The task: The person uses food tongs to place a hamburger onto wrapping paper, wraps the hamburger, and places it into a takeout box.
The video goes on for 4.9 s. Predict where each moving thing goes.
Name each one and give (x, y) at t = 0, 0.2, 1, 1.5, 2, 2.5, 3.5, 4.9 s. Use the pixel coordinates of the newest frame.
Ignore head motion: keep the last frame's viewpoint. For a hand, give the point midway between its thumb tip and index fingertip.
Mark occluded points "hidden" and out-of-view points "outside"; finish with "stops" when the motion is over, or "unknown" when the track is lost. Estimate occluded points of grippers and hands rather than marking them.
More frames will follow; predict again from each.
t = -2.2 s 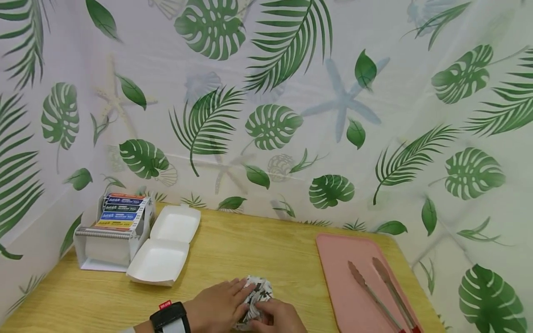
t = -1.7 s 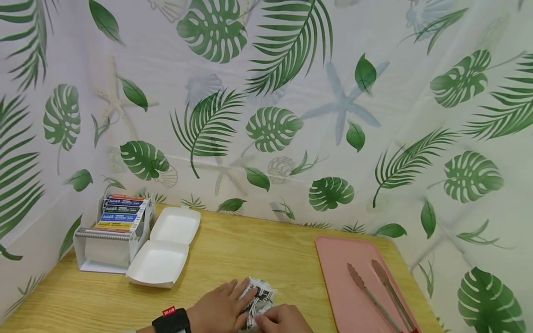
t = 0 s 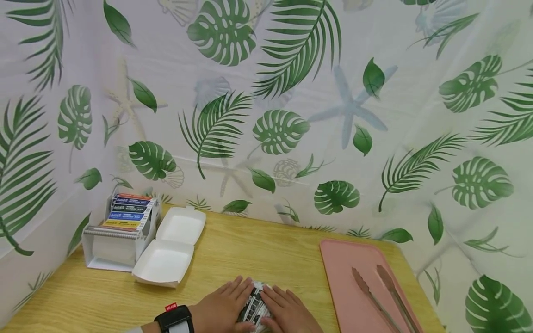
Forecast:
left hand: (264, 294) (263, 294) (264, 293) (261, 284) (162, 226) (119, 239) (119, 244) (115, 252)

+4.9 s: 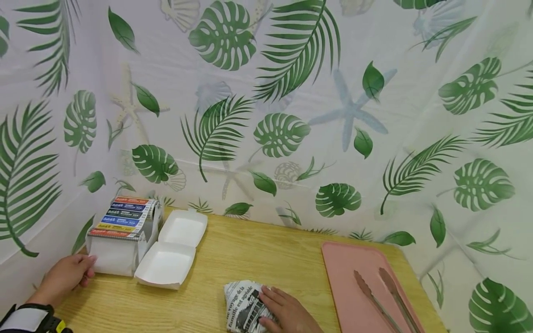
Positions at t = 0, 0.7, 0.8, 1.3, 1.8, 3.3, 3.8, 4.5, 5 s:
hamburger wrapped in newspaper-print paper: (247, 307) (247, 307) (246, 307) (247, 306) (246, 306) (250, 315) stops
orange label sticker: (111, 233) (111, 233) (111, 233) (109, 233) (113, 233) (272, 303) stops
left hand: (118, 254) (109, 243) (109, 237) (114, 229) (116, 224) (277, 280) (277, 282) stops

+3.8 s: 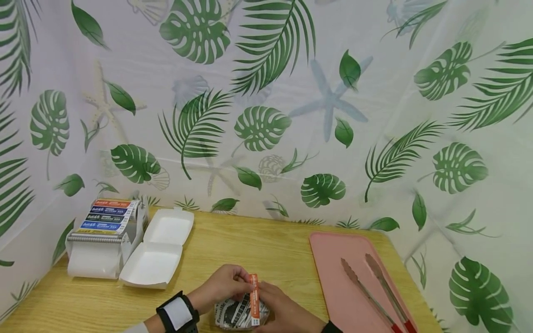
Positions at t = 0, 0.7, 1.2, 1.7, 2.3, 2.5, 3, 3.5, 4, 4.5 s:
hamburger wrapped in newspaper-print paper: (237, 311) (239, 312) (238, 312) (239, 313) (244, 312) (245, 311) (245, 306) (243, 303) (237, 300) (240, 299)
left hand: (264, 275) (263, 277) (262, 277) (259, 277) (265, 280) (265, 283) (263, 287) (259, 287) (235, 281) (235, 277)
right hand: (260, 292) (264, 280) (264, 281) (261, 283) (261, 282) (261, 283) (260, 284) (262, 283) (261, 285) (268, 274)

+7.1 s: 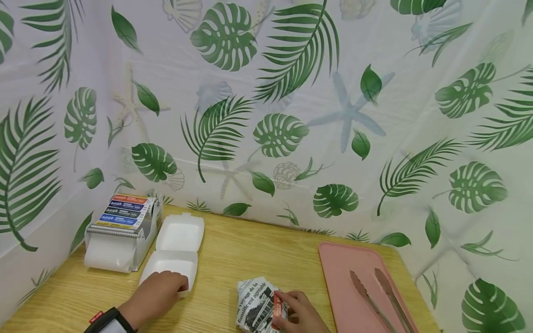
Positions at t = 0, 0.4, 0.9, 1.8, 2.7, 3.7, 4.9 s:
hamburger wrapped in newspaper-print paper: (260, 305) (262, 306) (267, 308) (266, 299) (205, 297) (201, 312) (205, 314)
white and green clamshell takeout box: (175, 254) (196, 275) (206, 285) (206, 276) (206, 276) (205, 281) (210, 280)
orange label sticker: (277, 310) (280, 309) (285, 311) (279, 303) (220, 300) (216, 314) (218, 315)
left hand: (199, 284) (216, 314) (242, 314) (266, 277) (209, 275) (196, 302) (203, 307)
right hand: (283, 292) (285, 291) (290, 293) (288, 281) (234, 279) (231, 298) (229, 303)

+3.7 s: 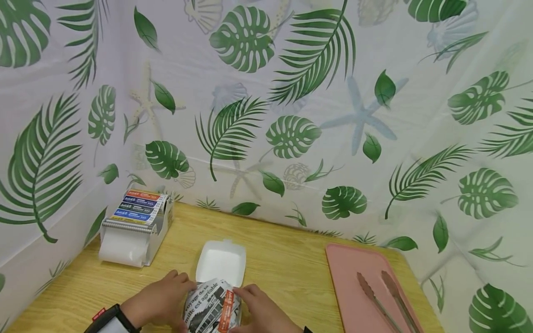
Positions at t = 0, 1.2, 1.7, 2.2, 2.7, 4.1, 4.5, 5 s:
hamburger wrapped in newspaper-print paper: (212, 308) (215, 310) (216, 309) (213, 307) (213, 307) (207, 320) hidden hidden
white and green clamshell takeout box: (218, 277) (220, 278) (222, 277) (220, 278) (223, 275) (210, 301) (211, 307) (210, 307)
orange label sticker: (227, 311) (227, 312) (229, 312) (227, 310) (227, 310) (222, 321) hidden hidden
left hand: (207, 298) (214, 304) (216, 300) (211, 266) (220, 249) (207, 272) (207, 290) (212, 292)
right hand: (241, 296) (238, 301) (239, 299) (256, 267) (254, 259) (245, 286) (245, 293) (243, 296)

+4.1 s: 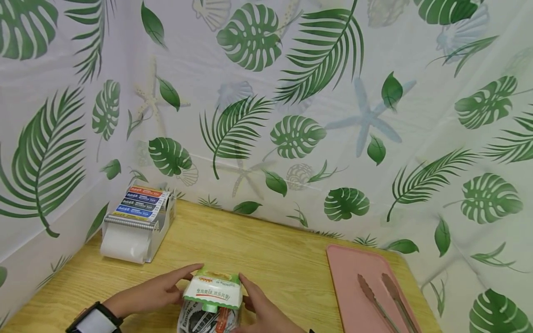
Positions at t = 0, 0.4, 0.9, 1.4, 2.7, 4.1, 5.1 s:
white and green clamshell takeout box: (212, 300) (212, 306) (211, 306) (212, 307) (217, 299) (227, 293) (228, 296)
left hand: (209, 271) (209, 289) (214, 291) (214, 292) (220, 276) (230, 270) (229, 269)
right hand: (246, 286) (246, 292) (245, 296) (243, 294) (248, 277) (244, 271) (242, 271)

